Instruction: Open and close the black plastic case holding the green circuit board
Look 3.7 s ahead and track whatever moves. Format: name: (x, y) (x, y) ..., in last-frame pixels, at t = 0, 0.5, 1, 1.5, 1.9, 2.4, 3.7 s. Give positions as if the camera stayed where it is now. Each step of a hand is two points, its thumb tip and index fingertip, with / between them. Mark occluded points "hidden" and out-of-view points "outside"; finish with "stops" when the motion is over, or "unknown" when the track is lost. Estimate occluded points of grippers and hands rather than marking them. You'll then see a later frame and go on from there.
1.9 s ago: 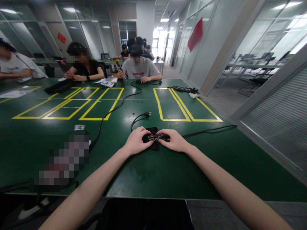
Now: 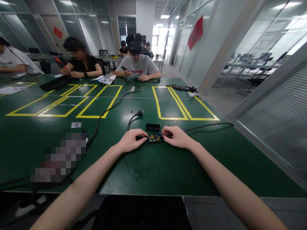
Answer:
black plastic case lid: (153, 127) (153, 127) (153, 127) (153, 127) (153, 129) (154, 130) (153, 137)
left hand: (146, 138)/(148, 139) (145, 137)/(148, 138) (145, 136)/(147, 139) (146, 137)/(147, 126) (148, 142)/(149, 132) (148, 142)/(149, 123) (152, 143)/(153, 135)
right hand: (164, 137)/(164, 138) (163, 137)/(167, 140) (160, 142)/(165, 140) (162, 130)/(162, 131) (158, 132)/(158, 128) (159, 131)/(157, 126) (155, 141)/(152, 137)

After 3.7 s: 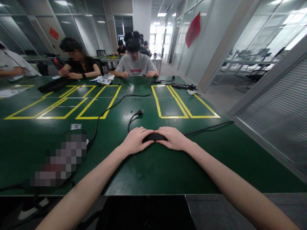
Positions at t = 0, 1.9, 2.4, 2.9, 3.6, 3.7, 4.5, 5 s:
green circuit board with black power cord: hidden hidden hidden (207, 119) (207, 119) (207, 119) (154, 143) (151, 141)
black plastic case lid: (154, 136) (215, 105) (211, 110) (208, 115) hidden hidden (150, 138) (149, 133)
black plastic case base: (154, 140) (214, 108) (209, 115) (204, 122) (199, 120) (199, 120) (152, 146) (152, 146)
left hand: (153, 142)/(154, 134) (154, 137)/(156, 130) (154, 142)/(156, 136) (153, 143)/(155, 140) (152, 143)/(155, 140) (153, 143)/(155, 141) (154, 154)/(153, 140) (155, 152)/(156, 135)
right hand: (155, 141)/(152, 136) (209, 108)/(211, 103) unknown

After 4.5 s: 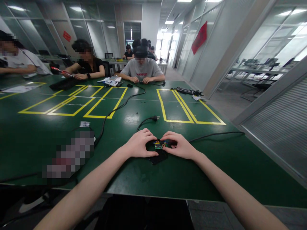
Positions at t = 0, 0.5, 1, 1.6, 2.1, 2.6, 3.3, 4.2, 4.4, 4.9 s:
green circuit board with black power cord: (159, 145) (155, 143) (155, 143) (156, 138) (158, 146) (158, 141) stops
black plastic case lid: (156, 140) (155, 134) (157, 132) (157, 132) (157, 132) (157, 132) (157, 132) (160, 134) stops
left hand: (158, 156)/(157, 142) (158, 154)/(160, 138) (157, 151)/(159, 137) (149, 137)/(151, 137) (148, 141)/(149, 144) (150, 140)/(152, 142) (151, 137)/(152, 139) (152, 138)/(153, 127) (153, 141)/(155, 126) (153, 143)/(156, 130)
right hand: (162, 148)/(159, 143) (157, 146)/(156, 142) (159, 147)/(157, 141) (162, 140)/(160, 133) (168, 142)/(168, 144) (166, 140)/(167, 144) (165, 139)/(167, 144) (164, 135)/(159, 128) (164, 135)/(160, 129) (165, 137)/(162, 133)

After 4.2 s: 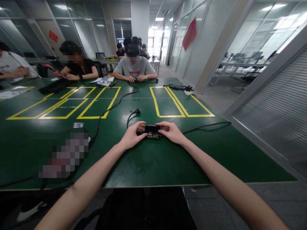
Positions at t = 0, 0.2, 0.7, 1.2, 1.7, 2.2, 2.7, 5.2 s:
green circuit board with black power cord: (153, 135) (153, 135) (153, 135) hidden hidden hidden hidden (204, 118)
black plastic case lid: (152, 129) (152, 129) (152, 129) (152, 134) (150, 134) (150, 133) (156, 134) (205, 114)
black plastic case base: (153, 139) (153, 139) (153, 139) (152, 138) (149, 138) (148, 136) (154, 138) (202, 121)
left hand: (146, 134)/(147, 124) (147, 137)/(148, 123) (148, 139)/(150, 127) (149, 137)/(150, 133) (152, 137)/(152, 132) (151, 136)/(151, 132) (154, 139)/(156, 130) (153, 143)/(157, 138)
right hand: (158, 131)/(153, 125) (158, 131)/(154, 126) (158, 132)/(155, 128) (154, 140)/(151, 134) (154, 139)/(150, 133) (154, 136)/(150, 133) (158, 128)/(157, 132) (209, 115)/(213, 114)

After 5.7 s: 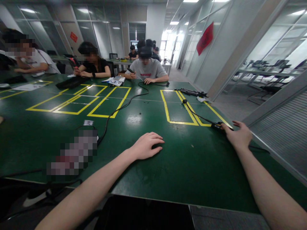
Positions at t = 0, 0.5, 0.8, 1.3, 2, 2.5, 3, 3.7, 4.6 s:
green circuit board with black power cord: (218, 127) (206, 128) (174, 135) (165, 145) (162, 144) (163, 142) (159, 143) (162, 139) (163, 145)
black plastic case lid: (215, 124) (207, 123) (172, 129) (164, 138) (165, 135) stops
left hand: (162, 149)/(165, 145) (162, 149)/(165, 146) (159, 143)/(162, 139) (162, 149)/(162, 144) (164, 149)/(162, 143) (161, 149)/(160, 142) (163, 153)/(161, 135) (155, 137)/(155, 139) (151, 143)/(153, 144)
right hand: (223, 123)/(231, 122) (202, 128)/(205, 127) (171, 139)/(171, 134) (168, 147)/(164, 138) (166, 143)/(164, 142) (165, 138)/(164, 138) (161, 143)/(160, 141) (163, 143)/(160, 133) (174, 144)/(173, 147)

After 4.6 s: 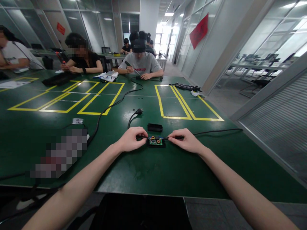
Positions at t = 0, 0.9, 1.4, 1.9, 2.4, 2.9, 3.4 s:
left hand: (145, 139)/(147, 140) (146, 141)/(148, 142) (147, 138)/(147, 141) (147, 134)/(150, 134) (147, 130)/(149, 123) (148, 132)/(150, 127) (148, 126)/(150, 128)
right hand: (167, 139)/(167, 142) (167, 139)/(165, 141) (166, 140)/(169, 144) (165, 136)/(164, 139) (161, 131)/(159, 126) (160, 133)/(158, 126) (163, 129)/(159, 130)

